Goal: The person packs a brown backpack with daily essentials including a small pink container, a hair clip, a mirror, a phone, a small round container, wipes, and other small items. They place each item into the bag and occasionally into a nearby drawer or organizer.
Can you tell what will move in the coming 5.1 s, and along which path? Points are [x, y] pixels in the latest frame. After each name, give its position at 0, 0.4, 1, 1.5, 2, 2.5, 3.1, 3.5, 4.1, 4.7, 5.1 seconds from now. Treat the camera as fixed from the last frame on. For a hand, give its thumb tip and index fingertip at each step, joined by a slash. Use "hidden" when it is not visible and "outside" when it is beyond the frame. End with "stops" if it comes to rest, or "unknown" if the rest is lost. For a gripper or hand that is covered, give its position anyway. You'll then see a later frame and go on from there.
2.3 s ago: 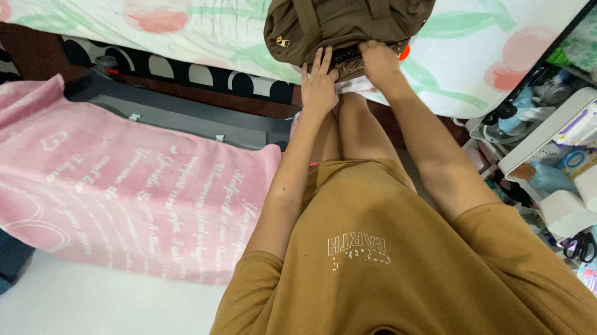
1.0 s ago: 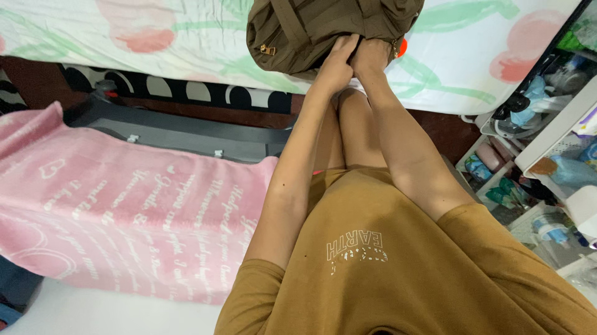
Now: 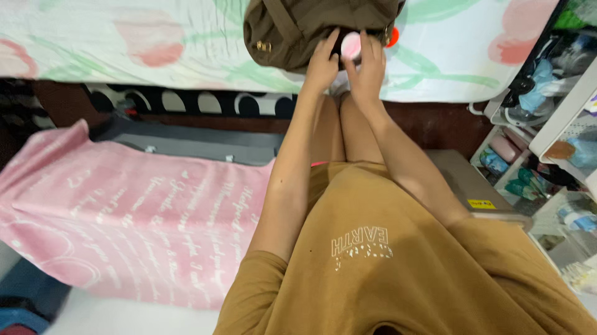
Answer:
brown backpack: [319, 26] outside stops
small round pink container: [351, 46] [366, 94] [499, 160] [592, 248] outside outside outside outside stops
left hand: [335, 56]/[337, 31] [361, 97]/[362, 83] [480, 155]/[489, 137] [588, 239]/[588, 228] outside outside outside outside outside outside outside
right hand: [345, 59]/[363, 32] [367, 110]/[380, 84] [504, 179]/[517, 161] [595, 267]/outside outside outside outside outside outside outside outside

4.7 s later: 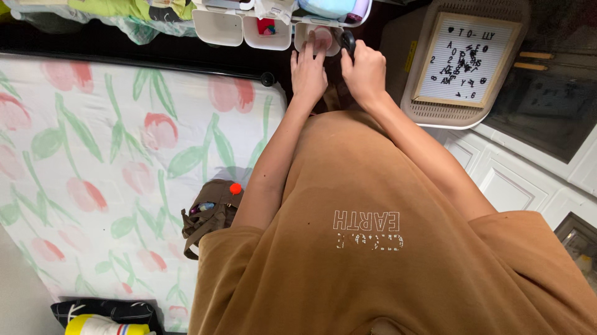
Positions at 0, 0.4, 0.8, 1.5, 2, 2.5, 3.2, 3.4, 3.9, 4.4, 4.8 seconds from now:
brown backpack: [211, 212] [211, 212] [211, 212] [211, 212] [211, 212] [211, 212] [231, 210] [231, 210] [235, 204] [230, 215] [213, 212]
black-handled scissors: [347, 43] [338, 55] stops
black-and-white patterned hair tie: hidden hidden hidden hidden hidden hidden hidden hidden hidden [234, 222] [223, 253]
left hand: [320, 70]/[323, 39] [322, 69]/[323, 41] [313, 71]/[318, 49] [305, 138]/[292, 123] [282, 223]/[273, 222] [272, 241]/[259, 240] [248, 230]/[234, 222] [245, 234]/[231, 224] [246, 230]/[234, 222] [243, 232]/[231, 227] [229, 248]/[220, 246]
right hand: [344, 50]/[353, 53] [329, 58]/[338, 59] [331, 71]/[350, 48] [319, 129]/[299, 113] [285, 197]/[277, 200] [255, 236]/[246, 239] [249, 211]/[241, 213] [243, 210]/[241, 211] [244, 208]/[241, 197] [236, 222]/[235, 219] [219, 258]/[219, 255]

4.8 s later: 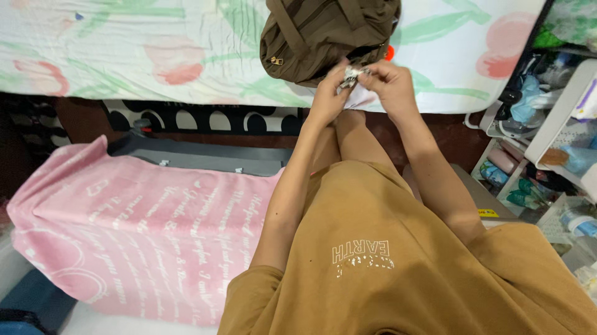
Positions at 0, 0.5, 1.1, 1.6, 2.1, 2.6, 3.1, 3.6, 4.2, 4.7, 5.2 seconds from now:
black-and-white patterned hair tie: [352, 76] [413, 87] [539, 162] outside outside outside outside stops
left hand: [354, 84]/[357, 66] [366, 118]/[370, 112] [548, 180]/[549, 172] outside outside outside outside outside outside outside [485, 153]/[487, 141]
right hand: [360, 77]/[360, 75] [449, 85]/[457, 80] [555, 172]/[553, 158] outside outside outside outside outside outside outside [539, 179]/[548, 159]

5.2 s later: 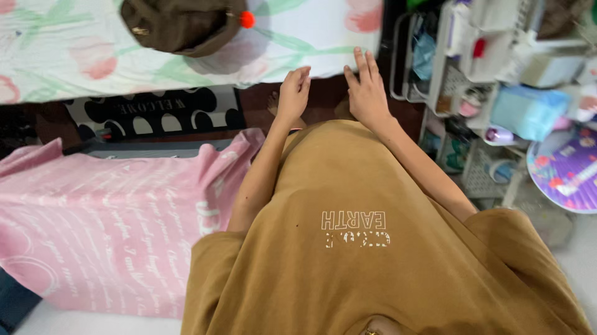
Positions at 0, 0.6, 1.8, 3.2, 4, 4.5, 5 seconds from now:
brown backpack: [182, 19] [182, 19] [192, 11] outside stops
ornate oval hand mirror: hidden hidden hidden [201, 45] [281, 37] [407, 115] [471, 169]
left hand: [308, 78]/[308, 68] [207, 106]/[206, 101] [187, 76]/[187, 74] [195, 51]/[177, 38] [274, 29]/[265, 26] [385, 125]/[381, 120] [441, 163]/[448, 159]
right hand: [352, 91]/[346, 68] [248, 108]/[241, 91] [239, 45]/[239, 38] [219, 58]/[221, 53] [280, 70]/[289, 64] [407, 140]/[413, 135] [493, 190]/[494, 189]

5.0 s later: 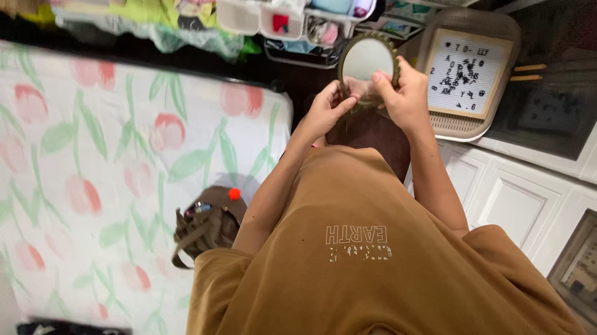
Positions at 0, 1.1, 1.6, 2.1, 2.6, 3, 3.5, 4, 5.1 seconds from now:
brown backpack: [210, 223] [210, 223] [210, 223] [210, 223] [210, 223] [210, 223] [210, 223] [210, 223] [224, 227]
ornate oval hand mirror: [368, 69] outside outside outside outside outside outside hidden hidden
left hand: [353, 99]/[354, 89] [354, 12]/outside [350, 11]/outside [363, 3]/outside outside [352, 28]/[349, 5] [323, 103]/[307, 86] [275, 231]/[251, 236] [244, 237]/[231, 238]
right hand: [376, 74]/[380, 66] outside outside outside outside [371, 1]/outside [323, 78]/[307, 67] [284, 200]/[274, 199] [246, 221]/[234, 229]

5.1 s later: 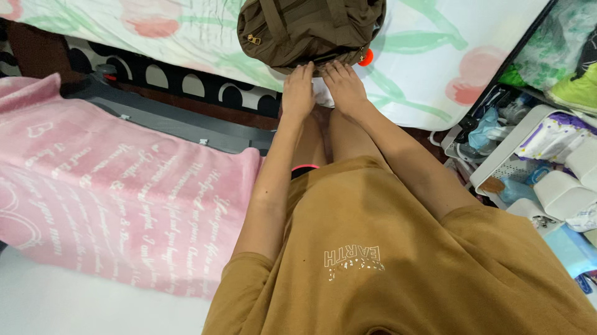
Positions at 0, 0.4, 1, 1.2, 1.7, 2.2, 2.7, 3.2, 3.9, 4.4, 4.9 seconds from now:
brown backpack: [311, 28] [309, 30] [312, 37] [314, 37] [313, 36] [314, 27] [311, 14] [311, 14] [311, 14] hidden hidden
maroon wallet: hidden hidden hidden hidden hidden [317, 60] [298, 104] [266, 205] [300, 292] [311, 301] [340, 305]
left hand: [312, 86]/[310, 62] [307, 89]/[312, 78] [305, 91]/[313, 88] [307, 92]/[313, 88] [307, 88]/[314, 86] [312, 80]/[311, 70] [302, 113]/[292, 94] [269, 219]/[256, 201] [304, 295]/[297, 288] [309, 303]/[311, 298] [338, 308]/[340, 304]
right hand: [340, 96]/[326, 71] [334, 88]/[329, 80] [321, 78]/[324, 76] [324, 76]/[327, 76] [322, 77]/[325, 74] [336, 56]/[338, 51] [321, 84]/[316, 80] [275, 182]/[265, 176] [308, 291]/[291, 282] [289, 304]/[289, 300] [305, 294]/[301, 289]

